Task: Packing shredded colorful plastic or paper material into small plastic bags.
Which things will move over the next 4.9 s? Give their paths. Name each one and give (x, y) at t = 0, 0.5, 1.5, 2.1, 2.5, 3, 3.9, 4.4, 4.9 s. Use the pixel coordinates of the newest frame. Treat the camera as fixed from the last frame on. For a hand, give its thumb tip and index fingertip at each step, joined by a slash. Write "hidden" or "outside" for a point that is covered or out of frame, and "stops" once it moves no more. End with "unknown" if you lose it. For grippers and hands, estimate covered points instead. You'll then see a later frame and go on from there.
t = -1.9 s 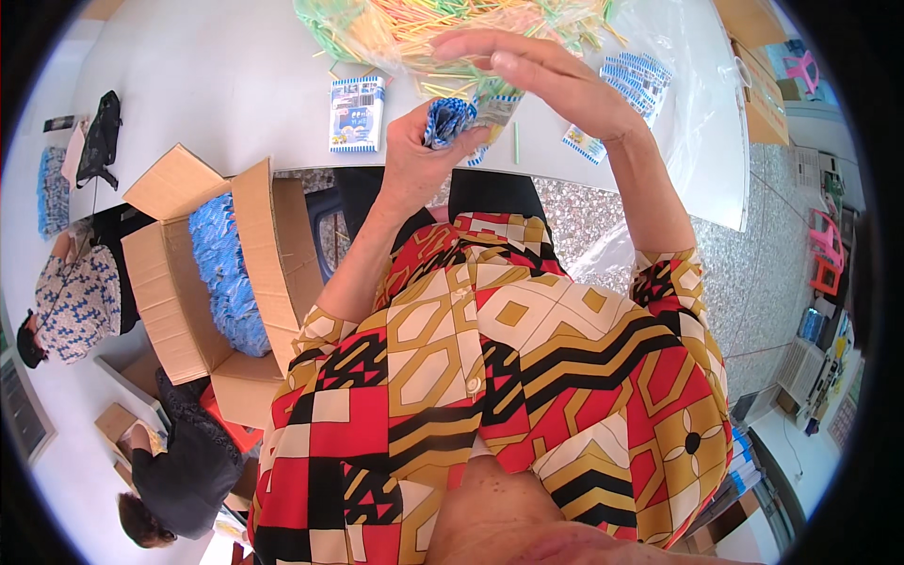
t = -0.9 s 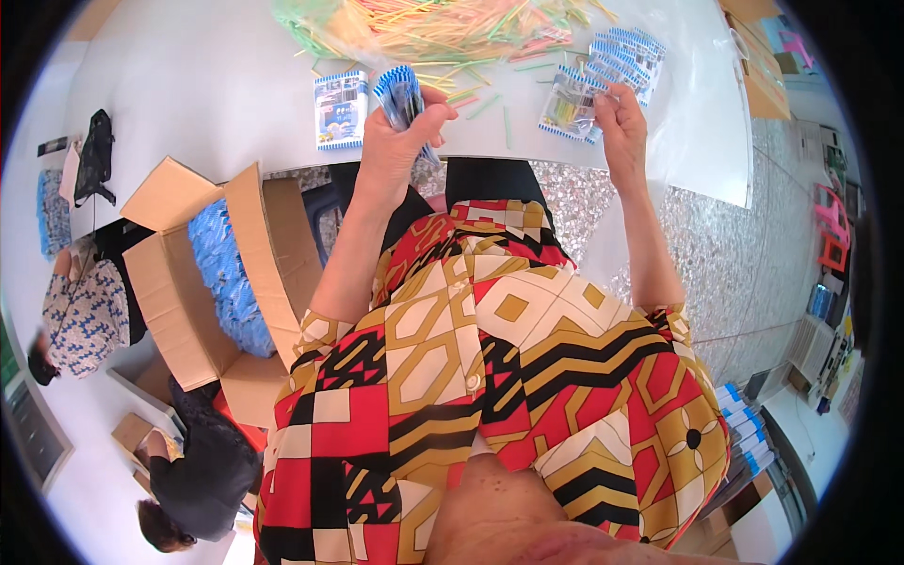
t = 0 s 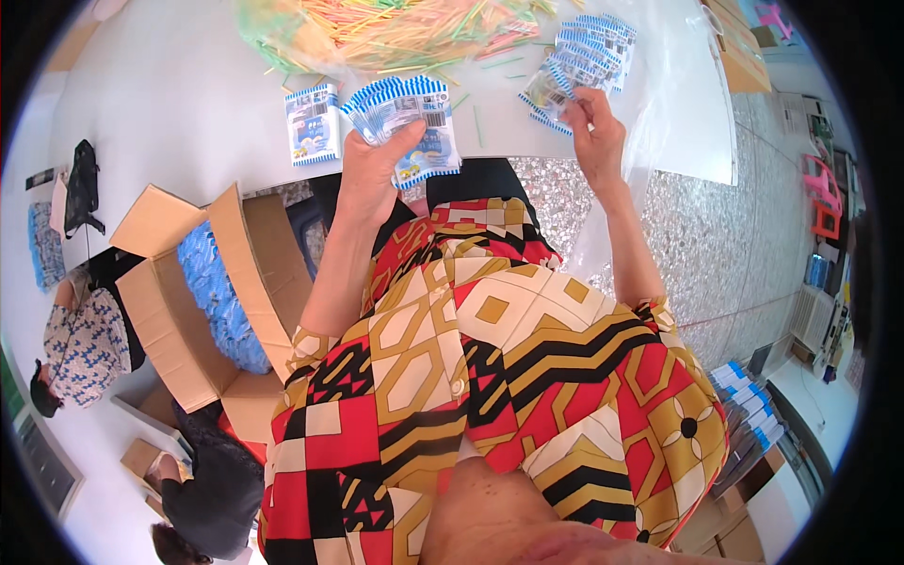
bunch of empty blue-striped plastic bags: (405, 124) (404, 118) (376, 127) (369, 122) (353, 135) (345, 134) (352, 133) stops
blue-striped plastic bag: hidden hidden (412, 115) (384, 125) (371, 128) (368, 128) (374, 129) stops
left hand: (419, 128)/(420, 107) (425, 124)/(417, 103) (421, 142)/(405, 120) (406, 135)/(387, 116) (396, 138)/(379, 122) (380, 136)/(361, 114) unknown
right hand: (575, 107)/(577, 98) (590, 89)/(600, 71) (434, 114)/(428, 97) (421, 138)/(405, 124) (399, 120)/(393, 108) outside outside outside outside

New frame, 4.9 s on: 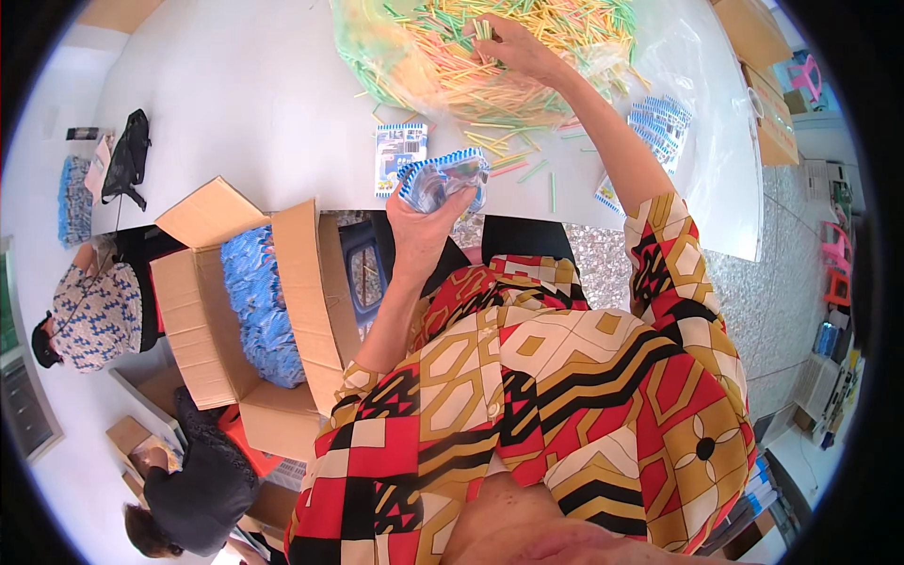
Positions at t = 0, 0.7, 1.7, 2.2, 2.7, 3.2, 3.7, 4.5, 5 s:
bunch of empty blue-striped plastic bags: (438, 179) (435, 179) (458, 183) (465, 187) (486, 189) (488, 192) (494, 192) (485, 189) (474, 185)
blue-striped plastic bag: (459, 181) (463, 181) (488, 190) (492, 191) (518, 192) (523, 202) (529, 203) (520, 198) (520, 187)
bunch of green and yellow straws: (483, 35) (465, 28) (567, 155) (568, 153) (570, 180) (541, 190) (533, 189) (523, 187) (526, 171)
left hand: (471, 189)/(459, 167) (469, 190)/(455, 163) (489, 195)/(475, 174) (493, 200)/(483, 178) (507, 202)/(497, 184) (521, 214)/(514, 193) (524, 217)/(517, 195) (517, 215)/(507, 192) (511, 203)/(501, 177)
right hand: (475, 43)/(468, 35) (444, 34)/(442, 38) (545, 139)/(541, 145) (542, 142)/(539, 140) (603, 83)/(577, 89) (552, 111)/(520, 117) (557, 109)/(519, 127) (509, 147)/(477, 159) (567, 143)/(533, 119)

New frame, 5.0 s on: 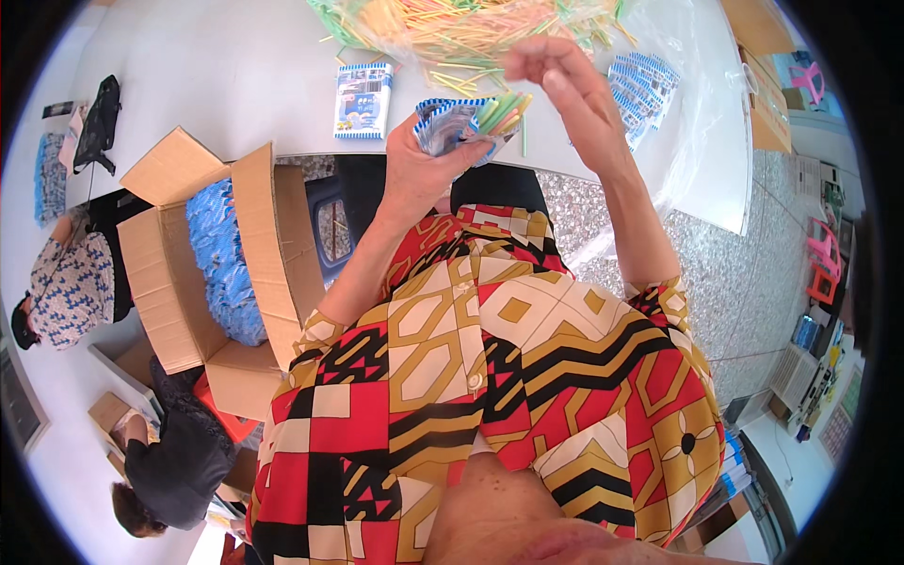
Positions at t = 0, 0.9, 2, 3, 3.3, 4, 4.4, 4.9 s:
bunch of empty blue-striped plastic bags: (444, 126) (450, 118) (449, 119) (444, 124) (444, 124) (435, 126) (421, 130) (420, 142)
blue-striped plastic bag: (494, 127) (543, 115) (618, 132) (616, 106) stops
blue-striped plastic bag: hidden hidden hidden (484, 124) (481, 122) (483, 131) (469, 137) (474, 136)
bunch of green and yellow straws: (501, 113) (536, 127) hidden (613, 111) stops
left hand: (484, 146)/(474, 118) (478, 134)/(470, 110) (464, 135)/(456, 109) (480, 144)/(468, 117) (478, 149)/(467, 122) (471, 144)/(461, 121) (470, 150)/(462, 128) (459, 146)/(458, 130)
right hand: (549, 81)/(512, 55) (578, 121)/(579, 109) (588, 148)/(592, 125) (494, 123)/(492, 114) (490, 119)/(488, 102) (487, 121)/(491, 99) (486, 116)/(477, 100) (482, 120)/(474, 83)

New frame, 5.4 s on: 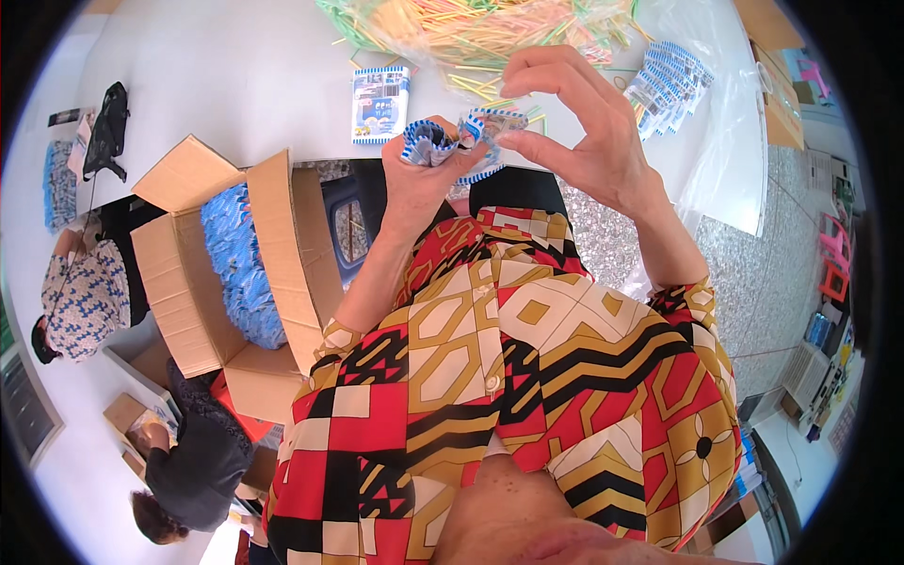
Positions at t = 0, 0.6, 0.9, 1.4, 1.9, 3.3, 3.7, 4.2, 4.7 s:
bunch of empty blue-striped plastic bags: (428, 141) (428, 138) (432, 148) (430, 140) (402, 138) (401, 141) (415, 135) (435, 137) (442, 140)
blue-striped plastic bag: (487, 141) (482, 135) (482, 150) (479, 141) (460, 121) (462, 125) (479, 123) (499, 132) (506, 136)
bunch of pink and orange straws: hidden hidden hidden hidden hidden outside (594, 73) (586, 112) (612, 75)
left hand: (478, 147)/(462, 147) (477, 139)/(465, 138) (481, 153)/(473, 147) (470, 146)/(459, 149) (451, 134)/(439, 131) (454, 137)/(438, 121) (470, 136)/(451, 110) (486, 142)/(472, 125) (488, 149)/(472, 147)
right hand: (510, 132)/(513, 93) (510, 113)/(512, 98) (499, 135)/(496, 104) (489, 139)/(490, 130) (455, 5)/outside outside (581, 76)/(583, 78) (572, 112)/(576, 108) (602, 78)/(601, 71)

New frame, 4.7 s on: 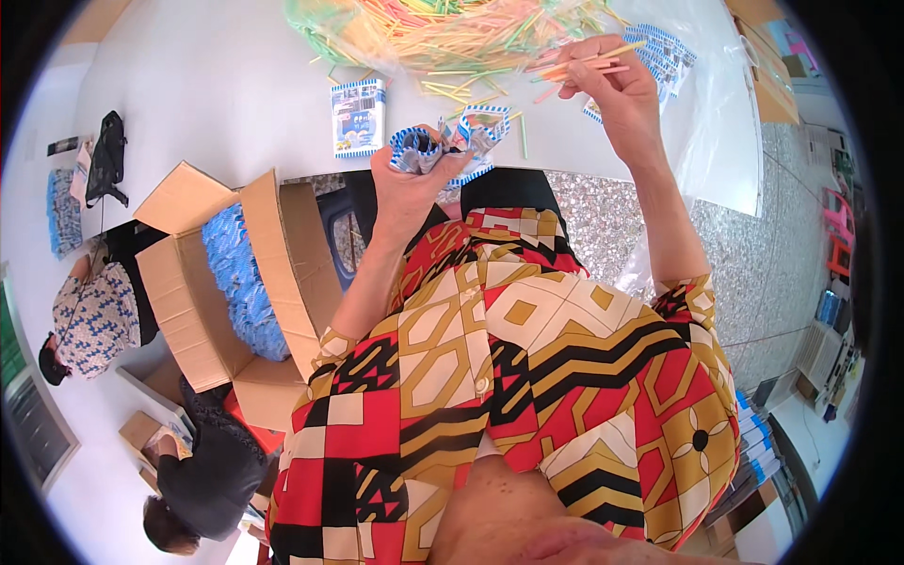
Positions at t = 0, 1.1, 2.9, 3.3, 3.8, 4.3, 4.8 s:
bunch of empty blue-striped plastic bags: (417, 148) (421, 143) (429, 130) (426, 132) (417, 134) (403, 139) (416, 151)
blue-striped plastic bag: (479, 138) (482, 131) (615, 107) stops
bunch of pink and orange straws: (586, 65) (488, 111) (619, 112) stops
left hand: (462, 153)/(446, 153) (471, 146)/(462, 141) (467, 142)/(455, 119) (479, 157)/(471, 137) (462, 151)/(455, 132) (455, 145)/(447, 132) (459, 157)/(447, 152)
right hand: (572, 69)/(570, 62) (513, 83)/(485, 63) (503, 124)/(502, 107) (471, 123)/(468, 113) (472, 115)/(446, 96) (476, 130)/(464, 99) (472, 148)/(465, 135)

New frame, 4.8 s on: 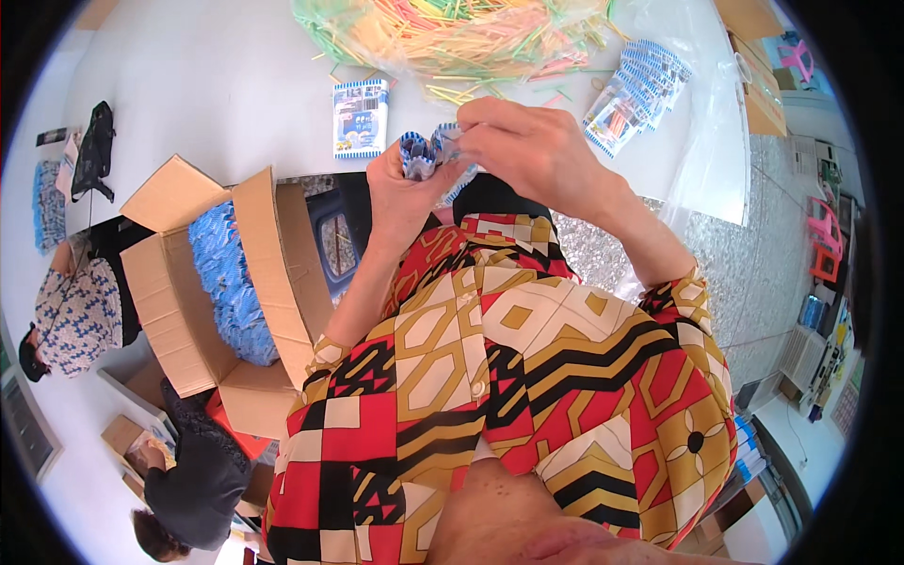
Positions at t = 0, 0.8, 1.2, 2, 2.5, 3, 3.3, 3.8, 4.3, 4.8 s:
bunch of empty blue-striped plastic bags: (417, 154) (365, 147) (337, 145) (352, 144) (357, 143) (360, 145) (365, 145) (360, 150) (370, 146) (386, 144)
blue-striped plastic bag: (453, 160) (413, 146) (393, 140) (408, 137) (411, 138) (413, 141) (418, 142) (412, 144) (424, 142) (439, 145)
bunch of mixed-color straws: hidden (480, 115) (478, 116) (468, 120) (481, 116) (474, 122) (465, 110) (465, 117) (509, 91) (546, 98)
right hand: (476, 153)/(471, 140) (508, 131)/(499, 119) (537, 131)/(515, 115) (486, 116)/(475, 106) (505, 161)/(503, 149) (490, 126)/(478, 109) (487, 128)/(471, 112) (491, 136)/(476, 123) (502, 105)/(496, 92) (514, 86)/(499, 89)

